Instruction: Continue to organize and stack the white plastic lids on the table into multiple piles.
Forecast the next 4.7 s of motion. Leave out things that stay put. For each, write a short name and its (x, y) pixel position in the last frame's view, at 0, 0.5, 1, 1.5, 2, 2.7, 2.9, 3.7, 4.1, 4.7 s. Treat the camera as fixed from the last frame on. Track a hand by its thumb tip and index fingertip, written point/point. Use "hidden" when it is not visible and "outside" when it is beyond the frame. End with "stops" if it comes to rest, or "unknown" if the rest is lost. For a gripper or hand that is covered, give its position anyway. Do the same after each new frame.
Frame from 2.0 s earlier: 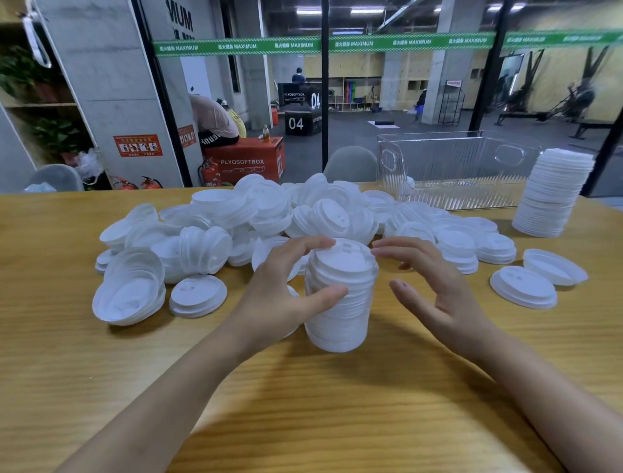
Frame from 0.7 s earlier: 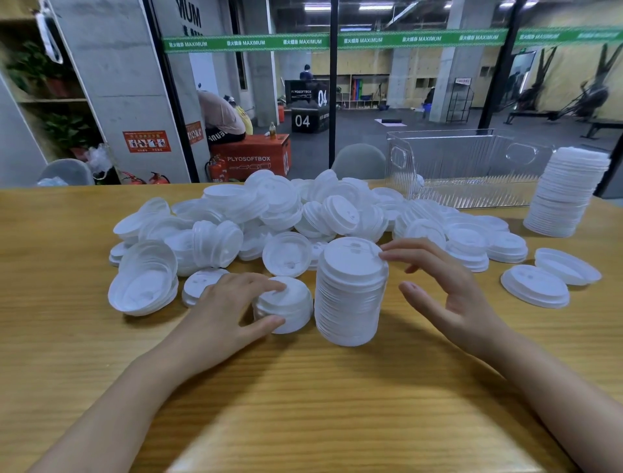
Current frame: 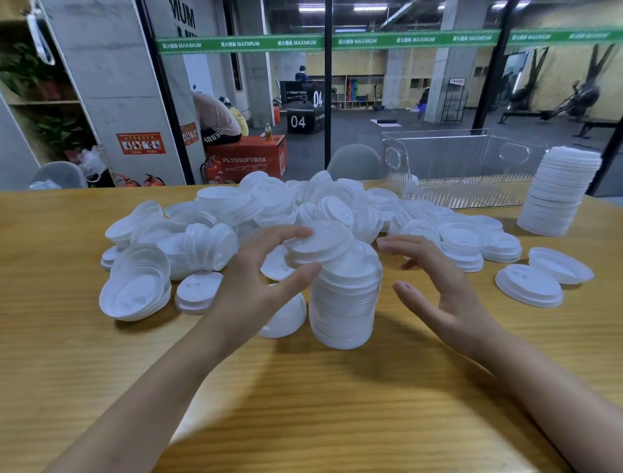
white plastic lid: (318, 243) (348, 254) (346, 257) (346, 257) (346, 257) (346, 257) (346, 257) hidden hidden hidden
white plastic lid: (284, 314) (284, 314) (284, 314) (277, 308) (273, 301) (274, 303) (272, 299) (348, 250) stops
left hand: (317, 267)/(316, 233) (348, 281)/(350, 247) (340, 289)/(344, 249) (279, 331)/(280, 287) (277, 321)/(275, 284) (277, 315)/(274, 290) (277, 316)/(273, 287) (354, 272)/(349, 239) (349, 282)/(346, 245) (291, 323)/(285, 281)
right hand: (394, 277)/(379, 245) (393, 280)/(376, 253) (392, 283)/(372, 258) (392, 275)/(375, 248) (393, 276)/(376, 252) (392, 275)/(375, 250) (392, 276)/(375, 251) (394, 276)/(385, 234) (388, 282)/(371, 253) (390, 285)/(380, 240)

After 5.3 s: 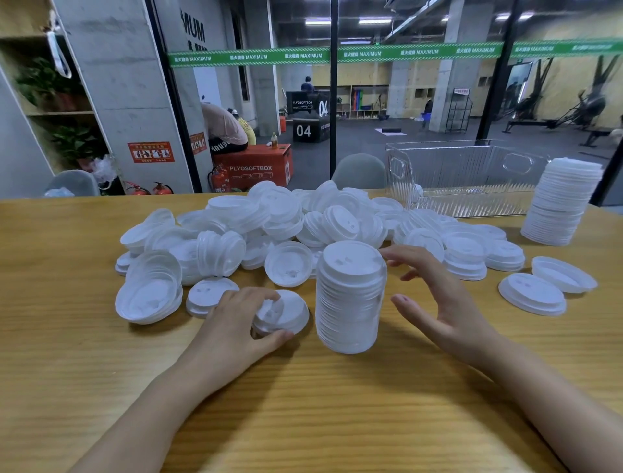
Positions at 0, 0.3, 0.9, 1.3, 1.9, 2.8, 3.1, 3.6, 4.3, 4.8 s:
tall stack of white lids: (349, 300) (349, 300) (349, 300) (349, 300) (349, 300) (359, 280) (369, 266) stops
white plastic lid: (282, 313) (284, 260) (355, 252) (354, 256) (355, 258) (361, 242) (373, 232) stops
nested white plastic lids: (289, 264) (289, 264) (289, 264) (289, 264) (289, 264) (289, 264) (289, 264) (287, 259) (289, 263) (293, 284)
left hand: (295, 331)/(285, 296) (295, 281)/(281, 251) (360, 272)/(351, 242) (360, 283)/(353, 246) (361, 285)/(354, 248) (359, 329)/(340, 242) (366, 312)/(347, 231) (302, 270)/(291, 230) (300, 269)/(291, 266) (275, 254)/(284, 255)
right hand: (392, 292)/(382, 253) (392, 291)/(382, 250) (394, 289)/(383, 246) (392, 292)/(381, 254) (391, 293)/(377, 257) (360, 331)/(374, 246) (368, 315)/(379, 242) (389, 236)/(385, 209) (390, 248)/(386, 213) (392, 249)/(385, 218)

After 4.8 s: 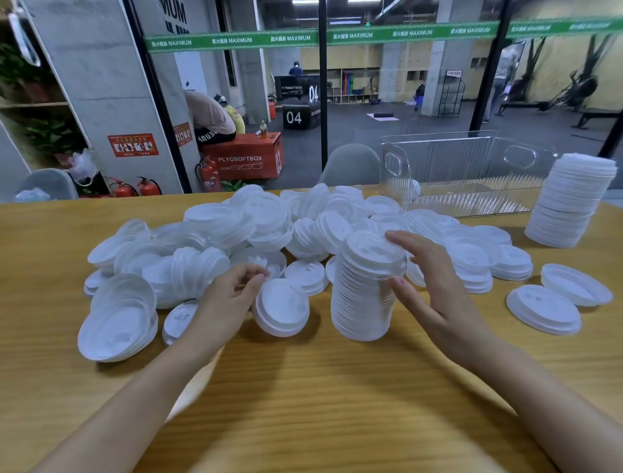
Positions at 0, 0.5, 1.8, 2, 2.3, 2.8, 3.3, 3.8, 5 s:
white plastic lid: (283, 302) (295, 315) (381, 238) (383, 240) (381, 245) (378, 243) (357, 253) (366, 250) (367, 250)
nested white plastic lids: (281, 309) (305, 326) (305, 326) (305, 326) (305, 326) (305, 326) (305, 326) (305, 326) (299, 295)
left hand: (260, 274)/(271, 274) (303, 351)/(303, 291) (393, 260)/(378, 225) (399, 266)/(382, 228) (397, 273)/(381, 232) (390, 269)/(381, 222) (347, 271)/(346, 236) (355, 270)/(351, 229) (301, 318)/(295, 279)
right hand: (392, 276)/(384, 237) (395, 274)/(385, 239) (433, 250)/(420, 225) (433, 249)/(420, 224) (428, 253)/(411, 230) (411, 264)/(396, 235) (382, 274)/(372, 240) (391, 275)/(381, 246) (399, 275)/(392, 238)

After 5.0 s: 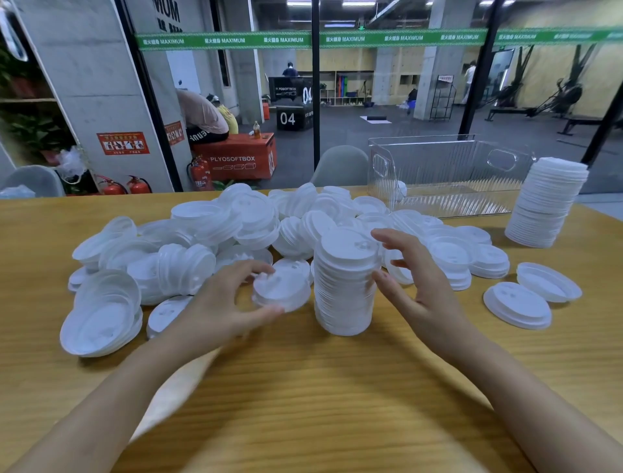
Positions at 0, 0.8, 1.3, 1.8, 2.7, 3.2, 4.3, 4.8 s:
nested white plastic lids: (281, 290) (354, 240) (352, 246) (348, 246) (348, 246) (348, 246) hidden hidden
white plastic lid: hidden hidden hidden (257, 224) (276, 255) (290, 285) (348, 223) (352, 238)
white plastic lid: hidden hidden hidden hidden (279, 265) (290, 296) (287, 308) (287, 308)
left hand: (283, 312)/(278, 275) (356, 268)/(350, 237) (354, 273)/(351, 240) (278, 224)/(274, 210) (291, 287)/(291, 271) (303, 293)/(301, 257) (361, 246)/(341, 205) (364, 260)/(348, 216)
right hand: (377, 270)/(371, 235) (387, 263)/(378, 229) (387, 263)/(373, 240) (383, 262)/(371, 241) (385, 265)/(369, 242) (386, 263)/(370, 242) (396, 257)/(386, 227) (394, 258)/(382, 232)

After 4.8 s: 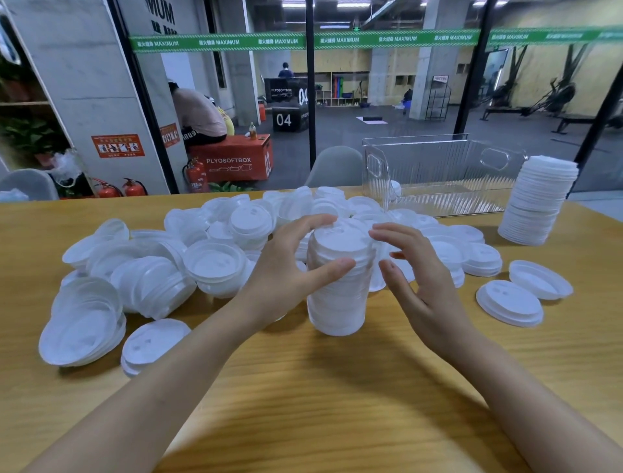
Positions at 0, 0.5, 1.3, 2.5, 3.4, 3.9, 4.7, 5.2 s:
white plastic lid: hidden hidden hidden (272, 289) (273, 233) (341, 230) (341, 236) (341, 236)
white plastic lid: (278, 308) (278, 308) hidden (271, 304) (276, 307) (276, 307) (276, 307) (271, 298)
left hand: (354, 260)/(339, 216) (339, 259)/(320, 207) (274, 296)/(283, 275) (280, 308)/(274, 277) (290, 247)/(271, 223) (349, 258)/(337, 224) (291, 281)/(285, 246) (273, 316)/(268, 282)

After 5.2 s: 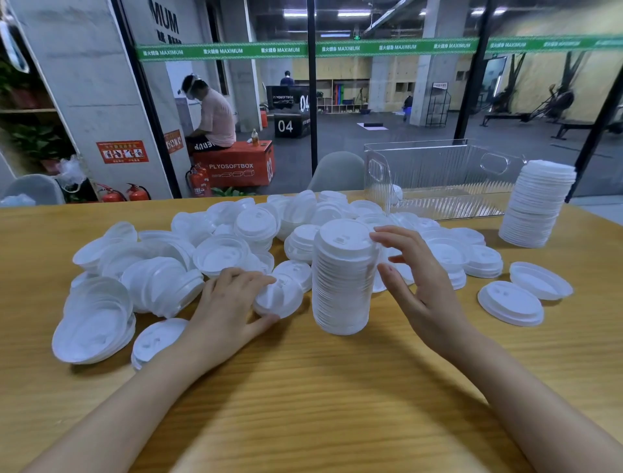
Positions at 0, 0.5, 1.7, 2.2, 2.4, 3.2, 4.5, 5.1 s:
white plastic lid: (278, 295) (282, 270) (350, 235) (348, 234) (348, 234) (348, 234) (348, 234) hidden
short stack of white lids: (223, 257) (223, 257) (223, 257) (233, 265) (233, 264) (272, 298) (283, 312) (283, 312)
white plastic lid: hidden hidden hidden hidden hidden (274, 286) (316, 215) (349, 229)
left hand: (280, 315)/(274, 283) (293, 286)/(281, 264) (355, 261)/(346, 224) (234, 279)/(237, 252) (222, 285)/(235, 257) (268, 271)/(267, 267) (329, 236)/(312, 207) (360, 256)/(350, 222)
right hand: (383, 261)/(372, 235) (382, 261)/(373, 234) (382, 261)/(373, 233) (379, 262)/(372, 232) (379, 261)/(372, 232) (379, 262)/(372, 231) (384, 259)/(378, 225) (385, 258)/(379, 224)

